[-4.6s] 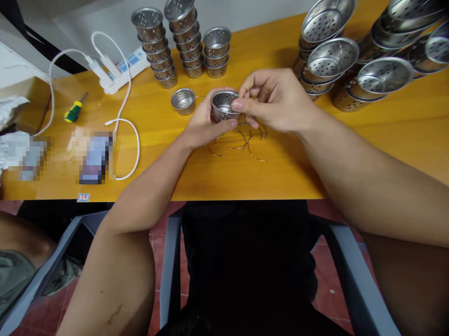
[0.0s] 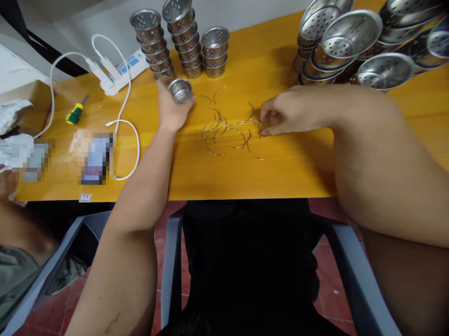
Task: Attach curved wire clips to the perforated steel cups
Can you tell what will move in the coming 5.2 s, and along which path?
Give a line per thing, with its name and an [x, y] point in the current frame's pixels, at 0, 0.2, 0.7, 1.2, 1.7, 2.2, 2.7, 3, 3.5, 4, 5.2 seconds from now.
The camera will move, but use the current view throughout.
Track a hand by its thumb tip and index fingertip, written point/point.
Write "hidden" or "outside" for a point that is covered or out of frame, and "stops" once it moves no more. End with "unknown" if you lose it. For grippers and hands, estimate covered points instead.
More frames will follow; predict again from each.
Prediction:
perforated steel cup: [180, 91] [189, 88] [193, 90] [196, 91] [201, 90] [202, 87] [202, 91] [201, 90] [207, 91] [210, 93] [229, 105]
curved wire clip: hidden hidden hidden hidden [225, 118] [231, 106] [242, 92] [243, 86] [248, 76] [245, 83] [238, 100]
left hand: [196, 96]/[176, 79] [201, 93]/[180, 72] [206, 96]/[186, 73] [214, 95]/[191, 78] [218, 100]/[196, 68] [212, 106]/[197, 73] [220, 107]/[203, 79] [222, 104]/[204, 72] [226, 105]/[210, 71] [227, 113]/[212, 75] [238, 130]/[233, 91]
right hand: [265, 135]/[268, 128] [256, 137]/[257, 136] [248, 150]/[227, 123] [226, 134]/[221, 135] [225, 127]/[226, 133] [223, 113]/[228, 113] [228, 93]/[236, 91] [227, 91]/[237, 87] [230, 82]/[241, 75] [227, 86]/[236, 77] [226, 95]/[230, 99]

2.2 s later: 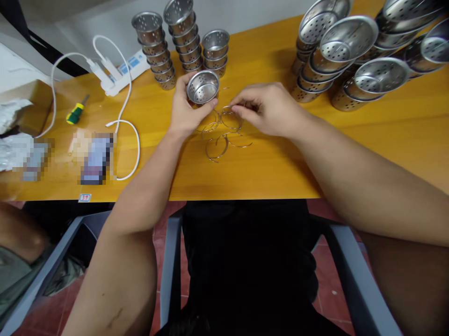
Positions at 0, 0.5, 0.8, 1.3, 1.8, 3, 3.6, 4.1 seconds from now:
perforated steel cup: [203, 89] [202, 92] [202, 91] [208, 93] [211, 95] [229, 107] [223, 105] [224, 102]
curved wire clip: [231, 107] [242, 94] [243, 88] [248, 78] [245, 85] [238, 101] [227, 112] [226, 111]
left hand: [213, 107]/[197, 74] [220, 108]/[204, 80] [222, 106]/[205, 73] [226, 106]/[210, 73] [227, 114]/[212, 77] [238, 131]/[233, 93] [234, 126]/[230, 93] [233, 126]/[231, 89]
right hand: [223, 114]/[228, 114] [228, 94]/[236, 92] [227, 93]/[237, 89] [230, 83]/[241, 77] [228, 88]/[236, 79] [226, 97]/[230, 100] [222, 112]/[236, 105] [220, 116]/[237, 107]

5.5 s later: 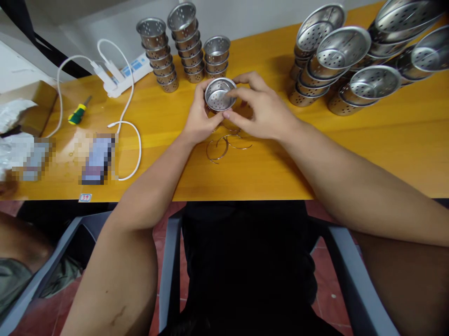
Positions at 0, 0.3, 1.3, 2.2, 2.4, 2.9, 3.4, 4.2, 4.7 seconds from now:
perforated steel cup: [220, 96] [220, 96] [221, 97] [269, 77] [265, 82] stops
perforated steel cup: [217, 49] [217, 49] [217, 49] [217, 49] [217, 49] [217, 49] [217, 54] [206, 57] [223, 68]
perforated steel cup: [217, 65] [217, 65] [217, 65] [217, 65] [217, 65] [217, 65] [217, 65] [204, 77] [210, 94]
left hand: [227, 114]/[219, 76] [225, 114]/[215, 81] [228, 117]/[216, 88] [225, 112]/[219, 89] [219, 106]/[216, 87] [204, 104]/[202, 87] [208, 100]/[204, 92] [213, 98]/[192, 70] [221, 103]/[212, 80]
right hand: [219, 118]/[217, 100] [221, 115]/[219, 95] [216, 122]/[214, 115] [266, 90]/[261, 88] [256, 90]/[252, 85] [232, 77]/[227, 48] [215, 68]/[222, 62] [208, 73]/[216, 70] [221, 86]/[241, 84]

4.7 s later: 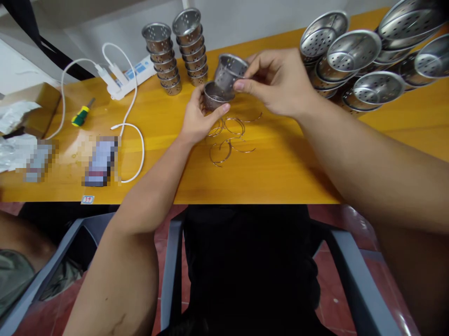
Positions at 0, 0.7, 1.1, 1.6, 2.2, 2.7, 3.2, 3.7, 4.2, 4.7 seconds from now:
perforated steel cup: [230, 73] [280, 123] [283, 118] stops
perforated steel cup: [214, 97] [207, 94] [209, 94] [211, 95] [212, 96] [210, 94] stops
left hand: [226, 106]/[216, 83] [215, 102]/[200, 81] [216, 104]/[202, 84] [219, 106]/[205, 81] [221, 106]/[207, 83] [222, 102]/[206, 81] [219, 100]/[203, 79] [215, 101]/[200, 79] [218, 99]/[203, 79] [223, 98]/[204, 80]
right hand: [227, 91]/[246, 89] [280, 136]/[287, 134] [252, 153]/[245, 139] [236, 140]/[233, 142] [240, 146]/[236, 144] [238, 145]/[236, 144] [222, 162]/[207, 118] [220, 134]/[214, 133] [226, 137]/[221, 128] [233, 129]/[229, 133]

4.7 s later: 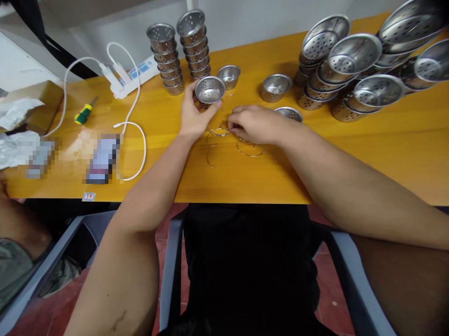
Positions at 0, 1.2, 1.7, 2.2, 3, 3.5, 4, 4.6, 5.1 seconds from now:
perforated steel cup: [209, 92] [220, 92] [212, 94] [232, 114] [224, 104] [226, 108] [229, 110] [223, 111] [224, 112]
curved wire clip: [226, 132] [245, 106] [239, 99] [248, 96] [241, 97] [239, 105] [240, 105] [234, 106] [228, 115]
left hand: [225, 98]/[206, 80] [221, 112]/[214, 77] [227, 107]/[212, 74] [235, 137]/[234, 103] [221, 123]/[226, 94] [235, 129]/[228, 94] [235, 129]/[231, 94] [234, 118]/[233, 105] [236, 130]/[232, 101]
right hand: [234, 129]/[230, 133] [227, 89]/[238, 90] [225, 100]/[234, 97] [233, 81]/[245, 80] [228, 83]/[241, 91] [226, 103]/[236, 104] [225, 100]/[237, 103] [225, 98]/[233, 109] [225, 115]/[236, 111]

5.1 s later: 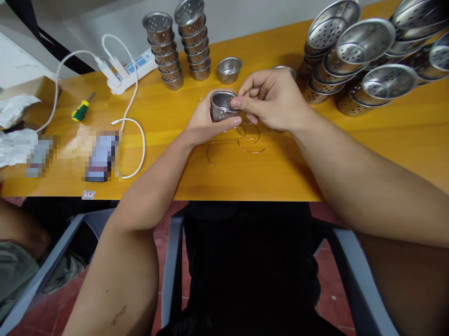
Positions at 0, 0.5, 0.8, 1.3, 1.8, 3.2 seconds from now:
perforated steel cup: [224, 106] [224, 106] [223, 100] [219, 97] [224, 101] [220, 97]
left hand: [236, 126]/[232, 95] [239, 121]/[232, 95] [239, 116]/[228, 85] [235, 108]/[222, 79] [234, 121]/[225, 83] [227, 112]/[218, 79]
right hand: [225, 109]/[237, 105] [223, 110]/[236, 108] [218, 113]/[232, 87] [219, 114]/[217, 108] [216, 124]/[214, 105] [221, 113]/[221, 113]

